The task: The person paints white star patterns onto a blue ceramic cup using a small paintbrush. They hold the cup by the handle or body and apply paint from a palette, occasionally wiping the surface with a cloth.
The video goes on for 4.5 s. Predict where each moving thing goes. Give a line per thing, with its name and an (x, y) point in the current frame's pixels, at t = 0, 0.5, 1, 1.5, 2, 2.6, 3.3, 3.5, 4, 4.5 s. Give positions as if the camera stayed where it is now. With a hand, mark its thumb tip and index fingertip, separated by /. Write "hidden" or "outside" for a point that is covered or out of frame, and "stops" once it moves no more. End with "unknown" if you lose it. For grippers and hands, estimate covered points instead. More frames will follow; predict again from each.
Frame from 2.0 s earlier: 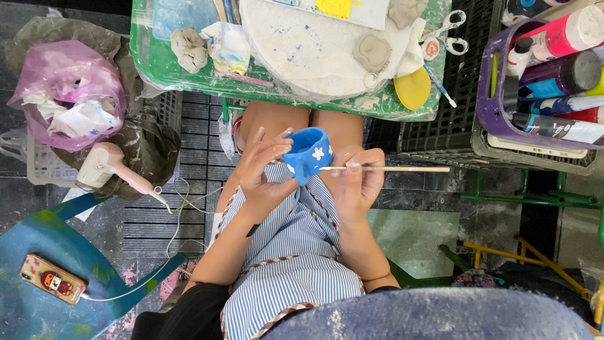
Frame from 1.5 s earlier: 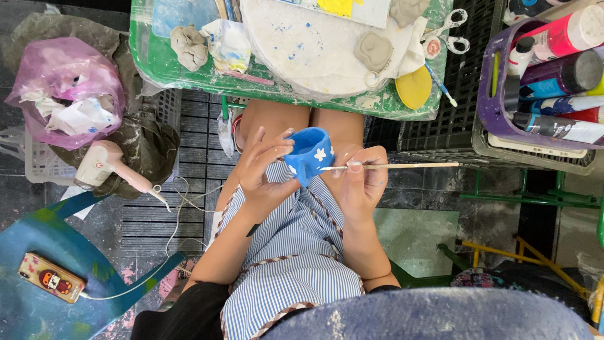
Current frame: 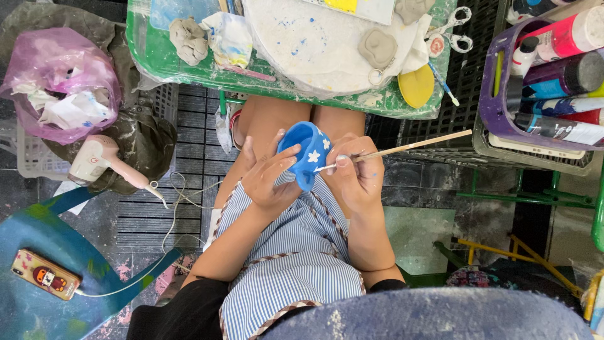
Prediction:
long wooden paintbrush: (393, 150) (392, 151) (394, 151) (394, 154) (395, 153) (396, 151) (398, 149) (401, 166) (383, 188) (380, 193)
right hand: (339, 157)/(340, 158) (339, 155)/(340, 158) (342, 154)/(343, 155) (342, 158)/(342, 159) (347, 156)/(346, 156) (349, 155)/(349, 154) (358, 154)/(357, 154) (362, 164)/(362, 161) (347, 174)/(354, 168) (337, 174)/(348, 169)

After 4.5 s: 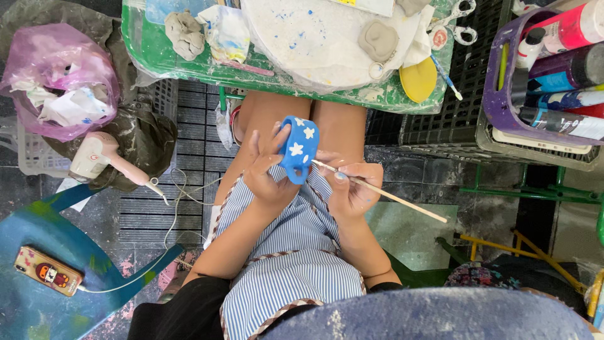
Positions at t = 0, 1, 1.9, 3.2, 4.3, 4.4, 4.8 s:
long wooden paintbrush: (379, 191) (389, 185) (375, 178) (369, 186) stops
left hand: (310, 159)/(280, 158) (313, 166)/(285, 158) (312, 155)/(280, 146) (324, 162)/(296, 151) stops

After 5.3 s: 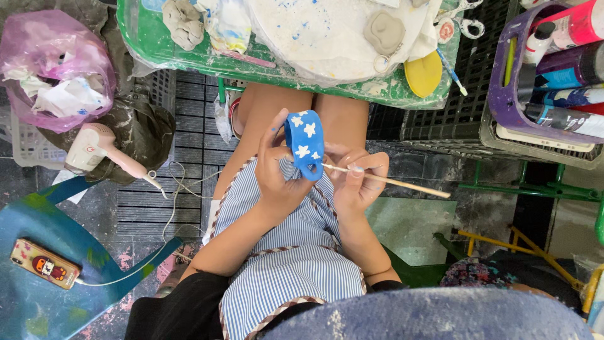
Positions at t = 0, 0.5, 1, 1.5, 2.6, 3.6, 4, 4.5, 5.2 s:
blue ceramic cup with white stars: (305, 142) (317, 148) (316, 147) (317, 148) stops
long wooden paintbrush: (386, 180) (414, 122) (402, 133) (406, 136) (403, 141) (409, 138) (412, 131) (417, 143) (419, 144)
left hand: (325, 160)/(296, 148) (325, 171)/(299, 154) (326, 168)/(299, 154) (328, 169)/(302, 155) (333, 171)/(305, 156) stops
right hand: (356, 167)/(355, 165) (355, 142)/(353, 151) (340, 147)/(341, 148) (340, 146)/(342, 147) (339, 142)/(343, 145) (343, 140)/(345, 143) (347, 138)/(347, 144) (347, 141)/(350, 146) (352, 142)/(352, 150)

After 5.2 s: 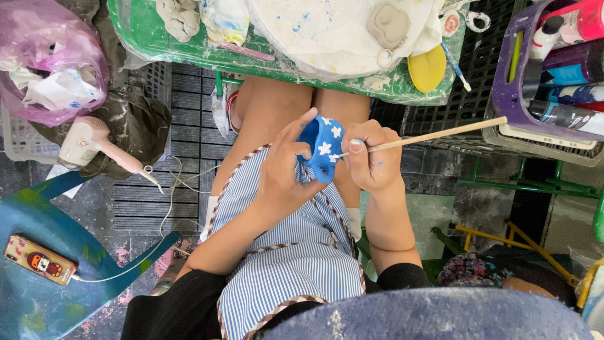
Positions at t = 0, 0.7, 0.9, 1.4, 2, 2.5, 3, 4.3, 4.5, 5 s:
blue ceramic cup with white stars: (321, 145) (321, 144) (316, 140) (273, 125) (271, 119) (290, 133) (294, 140) (299, 143) stops
long wooden paintbrush: (421, 139) (423, 136) (442, 124) outside outside (391, 142) (393, 161) (398, 175) stops
left hand: (333, 168)/(307, 152) (332, 166)/(307, 151) (324, 162)/(298, 148) (292, 142)/(265, 134) (291, 139)/(262, 127) (310, 152)/(282, 143) (317, 157)/(282, 151) (323, 159)/(287, 152) stops
right hand: (353, 137)/(352, 145) (356, 137)/(352, 145) (384, 117)/(382, 117) outside outside (343, 139)/(343, 136) (340, 157)/(341, 150) (344, 164)/(347, 153) stops

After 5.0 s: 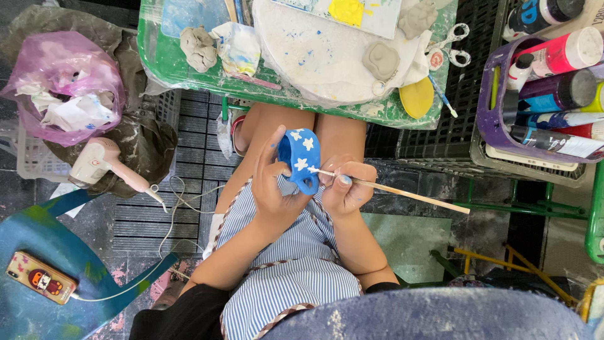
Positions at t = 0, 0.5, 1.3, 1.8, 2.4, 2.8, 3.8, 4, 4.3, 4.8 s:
long wooden paintbrush: (392, 191) (395, 187) (394, 179) (395, 178) (398, 176) (400, 175) (398, 170) (399, 164) stops
right hand: (340, 179)/(343, 168) (347, 180)/(347, 169) (343, 176)/(343, 167) (343, 173)/(342, 165) (347, 170)/(346, 163) (350, 168)/(349, 162) (348, 169)/(349, 166) (354, 166)/(351, 164) stops

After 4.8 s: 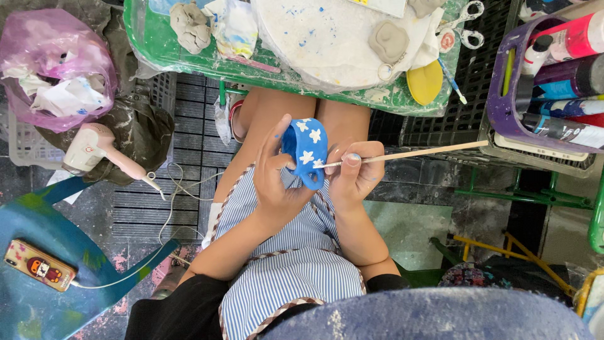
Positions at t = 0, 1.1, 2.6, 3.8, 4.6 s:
blue ceramic cup with white stars: (307, 149) (305, 150) (292, 147) stops
long wooden paintbrush: (401, 155) (409, 155) (377, 211) (390, 191) (393, 184)
right hand: (352, 156)/(350, 155) (363, 153)/(358, 150) (335, 180)/(345, 173) (342, 178)/(345, 168) (348, 174)/(348, 167)

